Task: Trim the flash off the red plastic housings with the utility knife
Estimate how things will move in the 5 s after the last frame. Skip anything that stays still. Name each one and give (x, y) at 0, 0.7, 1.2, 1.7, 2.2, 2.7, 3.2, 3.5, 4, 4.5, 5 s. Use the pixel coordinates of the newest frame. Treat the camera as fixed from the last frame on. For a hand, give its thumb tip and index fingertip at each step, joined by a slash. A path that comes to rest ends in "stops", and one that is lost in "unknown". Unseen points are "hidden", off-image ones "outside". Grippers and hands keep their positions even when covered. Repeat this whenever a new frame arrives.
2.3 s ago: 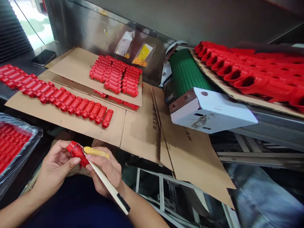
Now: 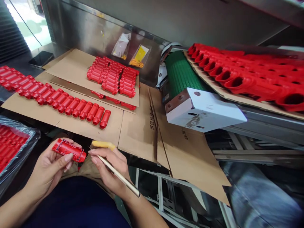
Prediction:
left hand: (74, 153)/(73, 144) (74, 155)/(73, 146) (72, 155)/(73, 147) (71, 155)/(70, 146) (74, 151)/(74, 139) (73, 151)/(72, 133) (73, 150)/(73, 133) (73, 151)/(74, 135) (72, 147)/(77, 137) stops
right hand: (92, 159)/(89, 156) (88, 170)/(85, 159) (88, 170)/(85, 161) (91, 170)/(89, 162) (89, 170)/(84, 163) (91, 159)/(89, 152) (88, 175)/(83, 164) (88, 173)/(81, 168) (89, 167)/(86, 159) (88, 178)/(79, 171) (87, 175)/(82, 172)

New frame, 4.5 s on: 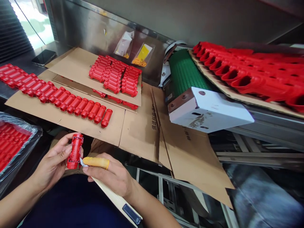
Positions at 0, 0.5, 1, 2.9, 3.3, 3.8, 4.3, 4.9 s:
right hand: (89, 176)/(80, 169) (88, 173)/(83, 170) (100, 161)/(95, 160) (77, 187)/(68, 180) (83, 185)/(79, 176) (79, 179)/(75, 166) (77, 178)/(69, 175) (98, 161)/(95, 152)

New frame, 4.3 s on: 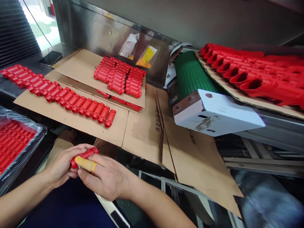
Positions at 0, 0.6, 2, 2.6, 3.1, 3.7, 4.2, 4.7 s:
right hand: (81, 176)/(72, 173) (102, 160)/(99, 151) (98, 164)/(95, 157) (94, 165)/(90, 157) (96, 162)/(92, 155) (114, 164)/(109, 159) (114, 156)/(110, 153) (142, 152)/(138, 149)

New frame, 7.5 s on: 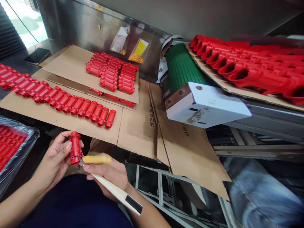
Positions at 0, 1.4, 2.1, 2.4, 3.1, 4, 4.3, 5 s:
left hand: (75, 143)/(74, 135) (75, 143)/(74, 135) (83, 153)/(79, 151) (82, 155)/(79, 152) (77, 149)/(83, 141) (79, 152)/(76, 145) stops
right hand: (86, 176)/(80, 167) (98, 156)/(97, 151) (87, 161)/(83, 156) (88, 162)/(83, 157) (101, 146)/(98, 146) (89, 166)/(85, 158) (91, 167)/(86, 160) (93, 169)/(91, 160)

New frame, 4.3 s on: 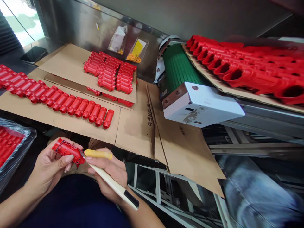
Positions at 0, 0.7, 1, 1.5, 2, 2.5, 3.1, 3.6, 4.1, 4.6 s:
left hand: (75, 154)/(73, 146) (75, 153)/(72, 145) (75, 145)/(73, 136) (79, 153)/(75, 135) (73, 151)/(68, 132) (72, 152)/(66, 135) (71, 150)/(72, 133) (71, 149)/(73, 134) (77, 156)/(74, 146) (79, 157)/(76, 147)
right hand: (88, 167)/(84, 160) (91, 170)/(88, 160) (89, 167)/(81, 163) (98, 145)/(95, 143) (91, 166)/(85, 159) (88, 165)/(85, 160) (95, 166)/(91, 159) (85, 178)/(79, 167) (86, 166)/(81, 156) (86, 166)/(82, 157)

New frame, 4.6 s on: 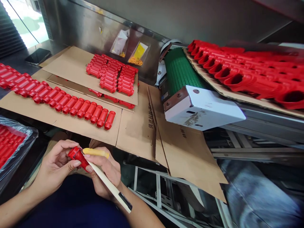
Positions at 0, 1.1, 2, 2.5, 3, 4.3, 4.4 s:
left hand: (81, 158)/(78, 147) (80, 160)/(79, 149) (76, 157)/(72, 146) (114, 122)/(109, 121) (115, 84)/(113, 84) (77, 149)/(75, 158) (77, 154)/(77, 153)
right hand: (87, 166)/(84, 157) (89, 168)/(85, 160) (99, 167)/(96, 159) (140, 149)/(136, 144) (149, 154)/(145, 151) (97, 158)/(98, 165) (99, 156)/(99, 165)

